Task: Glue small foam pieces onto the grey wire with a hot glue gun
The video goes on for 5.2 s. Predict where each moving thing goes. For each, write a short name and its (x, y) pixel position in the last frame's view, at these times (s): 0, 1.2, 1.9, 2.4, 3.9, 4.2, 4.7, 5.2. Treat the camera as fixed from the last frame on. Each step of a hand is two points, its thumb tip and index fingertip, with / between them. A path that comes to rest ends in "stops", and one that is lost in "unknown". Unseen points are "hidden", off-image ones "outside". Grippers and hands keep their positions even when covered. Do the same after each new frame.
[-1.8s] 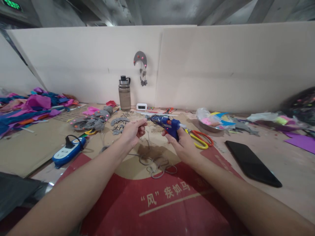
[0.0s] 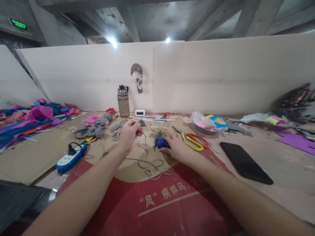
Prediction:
blue hot glue gun: (161, 142) (159, 149) stops
thin grey wire: (153, 167) (154, 172) (130, 169) (149, 171) stops
small grey foam piece: (142, 123) (131, 119) (119, 112) (141, 121) (157, 129) (158, 129) (153, 130) (153, 131)
left hand: (143, 124)/(140, 125) (131, 118)/(131, 118) (118, 113)/(117, 113) (139, 120)/(138, 120) (142, 130)/(146, 128) (152, 130)/(152, 131) (153, 131)/(151, 134) (153, 134)/(151, 136)
right hand: (162, 145)/(163, 139) (141, 153)/(139, 155) (126, 166)/(127, 162) (141, 140)/(141, 140) (158, 130)/(159, 133) (157, 131)/(157, 131) (154, 132)/(156, 132) (153, 133)/(156, 137)

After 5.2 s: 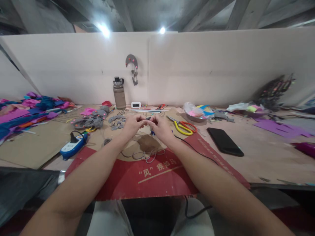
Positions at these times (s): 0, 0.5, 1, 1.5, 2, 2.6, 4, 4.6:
right hand: (148, 121)/(151, 124) (150, 118)/(150, 123) (150, 119)/(148, 120) (152, 122)/(151, 123) (149, 121)/(147, 120) (153, 116)/(152, 118) (152, 115)/(155, 119) (149, 118)/(152, 121)

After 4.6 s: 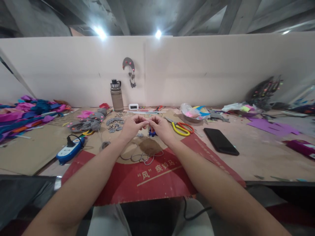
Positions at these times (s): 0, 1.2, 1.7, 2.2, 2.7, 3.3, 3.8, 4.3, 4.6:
small grey foam piece: (149, 121) (148, 117) (151, 114) (150, 119) (146, 121) (148, 121) (141, 116) stops
small grey foam piece: (140, 135) (140, 135) (140, 135) (141, 134) (144, 121) hidden hidden hidden hidden
left hand: (149, 122)/(147, 122) (149, 119)/(147, 120) (143, 113)/(142, 119) (141, 136)/(141, 134) (146, 122)/(143, 121) (148, 122)/(145, 121) (142, 117)/(140, 116) (142, 118)/(139, 119) (140, 117)/(139, 116)
right hand: (147, 120)/(150, 123) (148, 117)/(149, 119) (154, 114)/(151, 115) (151, 120)/(150, 122) (149, 123)/(150, 122) (153, 121)/(151, 123) (151, 118)/(151, 122) (148, 120)/(146, 121) (174, 118)/(175, 116)

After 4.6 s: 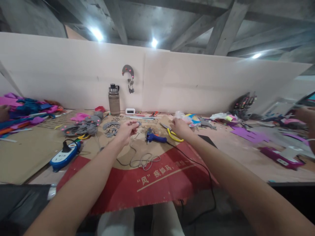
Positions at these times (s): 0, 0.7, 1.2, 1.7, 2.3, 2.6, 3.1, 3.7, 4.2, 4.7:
scissors with yellow and red handles: (172, 133) (174, 130) (175, 127) (169, 129) (167, 130) (167, 130) (167, 130) (168, 127) (168, 129) (167, 129)
small grey foam piece: (139, 124) (139, 123) (144, 120) (141, 124) (142, 125) (142, 125) (142, 125) (143, 124) stops
left hand: (140, 123)/(138, 122) (140, 123)/(138, 124) (144, 121)/(142, 121) (140, 125)/(138, 125) (141, 126)/(141, 126) (141, 125)/(141, 125) (141, 125)/(141, 125) (142, 124)/(141, 123) (144, 125)/(144, 121) (145, 128)/(145, 124)

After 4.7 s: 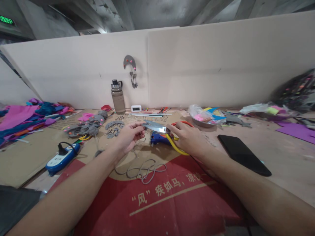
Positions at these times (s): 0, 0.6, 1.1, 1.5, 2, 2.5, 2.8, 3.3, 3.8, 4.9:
left hand: (145, 128)/(146, 124) (145, 128)/(146, 123) (146, 127)/(144, 125) (144, 125)/(144, 123) (145, 127)/(145, 125) (146, 128)/(145, 127) (145, 129)/(144, 127) (145, 128)/(144, 125) (149, 131)/(151, 125) (150, 132)/(151, 130)

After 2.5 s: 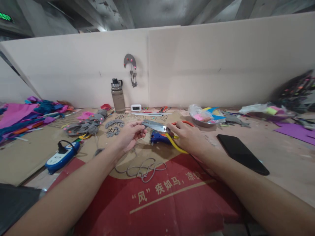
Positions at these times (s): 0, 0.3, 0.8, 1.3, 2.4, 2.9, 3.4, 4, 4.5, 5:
left hand: (146, 127)/(145, 126) (145, 128)/(144, 126) (145, 127)/(144, 124) (149, 130)/(151, 124) (150, 131)/(151, 129) (150, 130)/(151, 126) (149, 133)/(152, 127) (148, 133)/(151, 130) stops

